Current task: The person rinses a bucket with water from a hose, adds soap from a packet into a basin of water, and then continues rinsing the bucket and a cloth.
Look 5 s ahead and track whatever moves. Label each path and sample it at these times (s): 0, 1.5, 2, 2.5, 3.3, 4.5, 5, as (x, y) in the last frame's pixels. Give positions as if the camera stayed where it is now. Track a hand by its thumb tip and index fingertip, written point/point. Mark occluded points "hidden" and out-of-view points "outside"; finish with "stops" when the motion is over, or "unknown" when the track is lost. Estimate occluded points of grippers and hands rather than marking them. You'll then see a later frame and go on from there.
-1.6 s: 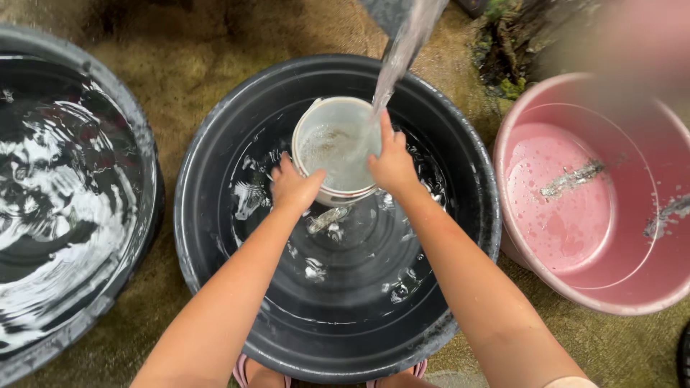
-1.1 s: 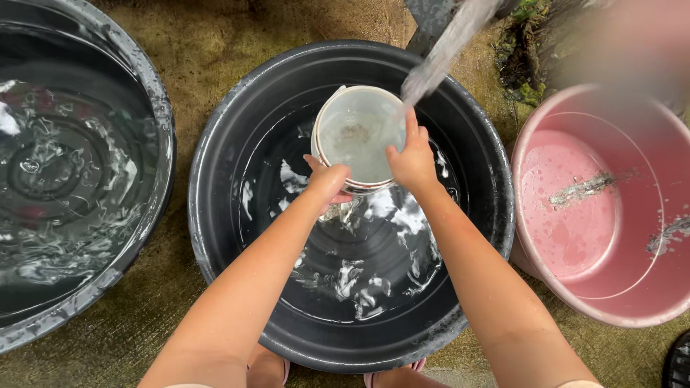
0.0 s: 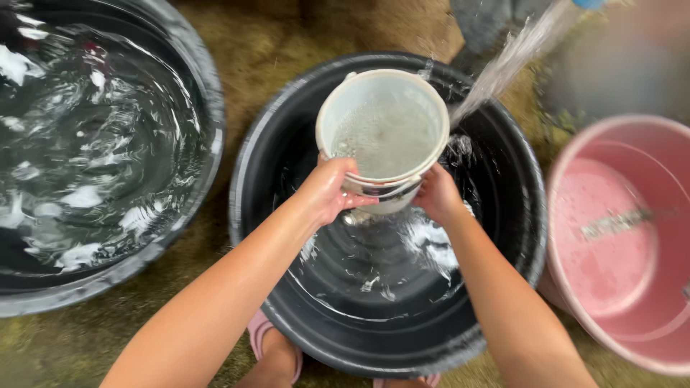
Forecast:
white plastic bucket with printed label: (383, 140) (367, 120) (413, 195) (364, 194) (415, 164) (402, 189) (402, 189)
left hand: (353, 170)/(351, 154) (325, 175)/(342, 171) (366, 232)/(373, 237) (311, 216)/(317, 208) (382, 144)/(377, 125) unknown
right hand: (429, 158)/(408, 161) (433, 130)/(456, 103) (423, 195)/(473, 160) (395, 199)/(428, 193) (441, 122)/(445, 114) (436, 99)/(427, 101) (481, 96)/(468, 84)

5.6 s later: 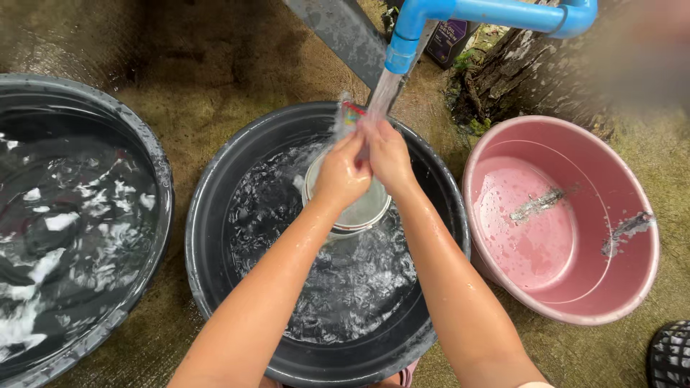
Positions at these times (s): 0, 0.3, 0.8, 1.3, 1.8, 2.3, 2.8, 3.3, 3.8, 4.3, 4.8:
red Surf soap packet: (354, 121) (360, 164) (353, 161) (355, 171) (324, 161) (334, 156) (341, 174) (331, 171) (313, 139) (354, 144) (352, 166)
left hand: (361, 154)/(362, 133) (350, 134)/(348, 123) (353, 135)/(351, 134) (351, 135)/(353, 139) (325, 142)/(324, 142) (324, 125)/(336, 133) (345, 133)/(344, 132) (341, 135)/(344, 139) (285, 109)/(290, 108) (363, 143)/(356, 127) (355, 137)/(356, 133)
right hand: (365, 125)/(360, 126) (363, 136)/(363, 129) (360, 137)/(363, 133) (358, 136)/(357, 134) (341, 143)/(339, 134) (338, 151)/(334, 143) (354, 138)/(355, 131) (347, 142)/(347, 139) (350, 151)/(340, 144) (367, 128)/(367, 123) (366, 135)/(368, 128)

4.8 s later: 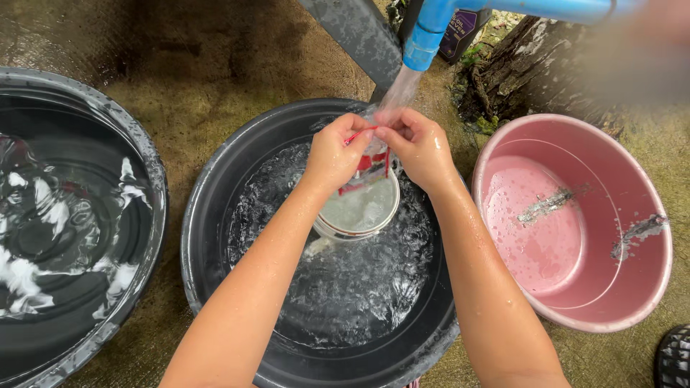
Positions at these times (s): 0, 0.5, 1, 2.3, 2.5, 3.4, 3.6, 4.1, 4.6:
red Surf soap packet: (364, 164) (365, 163) (356, 143) (352, 160) (352, 181) hidden hidden (94, 262) (96, 256)
left hand: (369, 133)/(369, 130) (369, 127)/(372, 131) (345, 113)/(348, 101) (342, 150)/(340, 153) (344, 157)/(347, 146) (291, 233)/(291, 228) (248, 242)/(249, 237) (65, 253)/(75, 252) (55, 254)/(66, 244)
right hand: (380, 132)/(382, 124) (382, 135)/(382, 130) (353, 154)/(353, 123) (353, 139)/(353, 141) (359, 140)/(354, 145) (406, 295)/(409, 279) (374, 317)/(376, 297) (80, 248)/(78, 241) (98, 212)/(99, 215)

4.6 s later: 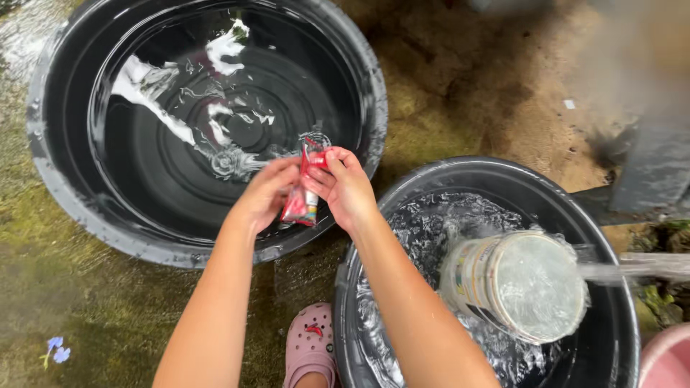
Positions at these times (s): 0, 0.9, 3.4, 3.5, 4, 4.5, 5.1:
red Surf soap packet: (306, 183) (259, 157) hidden hidden hidden hidden hidden
left hand: (289, 164)/(293, 158) (255, 170)/(250, 170) (370, 212)/(321, 186) (369, 211)/(329, 188) (219, 156)/(194, 163) (325, 152)/(312, 141) (197, 173)/(165, 157)
right hand: (333, 152)/(329, 153) (291, 195)/(306, 196) outside outside (315, 192)/(321, 184) (326, 194)/(327, 186) (320, 201)/(326, 184)

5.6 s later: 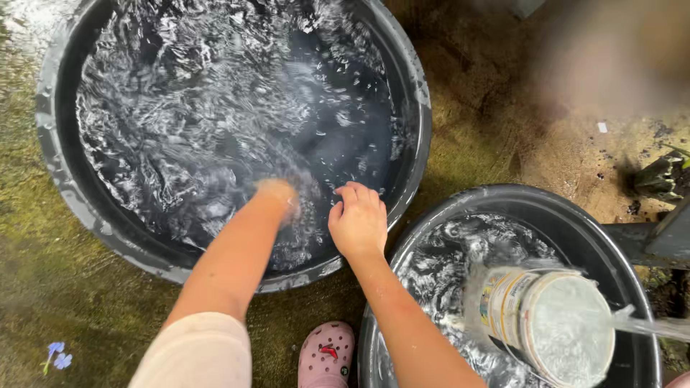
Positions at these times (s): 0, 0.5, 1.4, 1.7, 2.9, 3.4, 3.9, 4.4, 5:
white plastic bucket with printed label: (541, 320) (541, 320) (541, 320) (541, 320) (549, 317) (615, 367) outside outside outside
left hand: (297, 179)/(291, 168) (277, 134)/(266, 101) (357, 134)/(359, 121) (186, 104)/(184, 99) (458, 245)/(447, 245) (496, 287)/(501, 284) (632, 340)/(620, 333) outside outside
right hand: (340, 204)/(340, 192) (340, 204)/(341, 193) (340, 206)/(342, 209) (341, 201)/(344, 201) (498, 352)/(512, 340) (549, 377)/(561, 378) outside outside outside

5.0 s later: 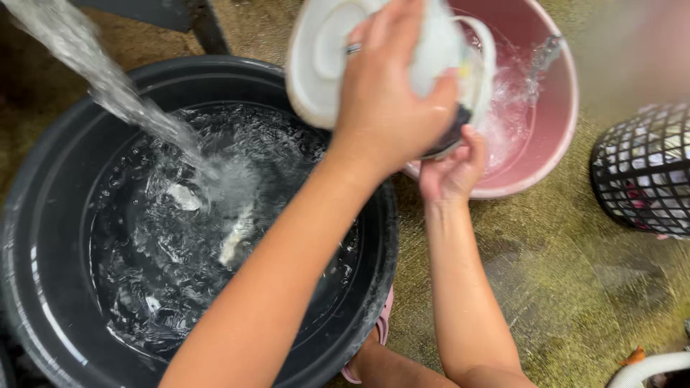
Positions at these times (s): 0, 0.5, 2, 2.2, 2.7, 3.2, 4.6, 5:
white plastic bucket with printed label: (390, 70) (178, 243) (303, 161) (339, 126) (417, 65) (300, 125) (252, 236) (252, 236)
pink plastic basin: (501, 92) (501, 92) (501, 92) (501, 92) (501, 92) (501, 92) (466, 107) (465, 103)
left hand: (439, 76)/outside (143, 268)/(117, 272) (248, 207)/(229, 185) (292, 162)/(252, 131) (417, 96)/(382, 16) (279, 178)/(211, 171) (389, 185)/(367, 136) (385, 184)/(376, 155)
right hand: (467, 125)/(457, 108) (251, 232)/(252, 212) (355, 193)/(360, 175) (393, 160)/(395, 145) (449, 135)/(432, 121) (367, 161)/(361, 149) (413, 178)/(417, 154) (450, 211)/(458, 187)

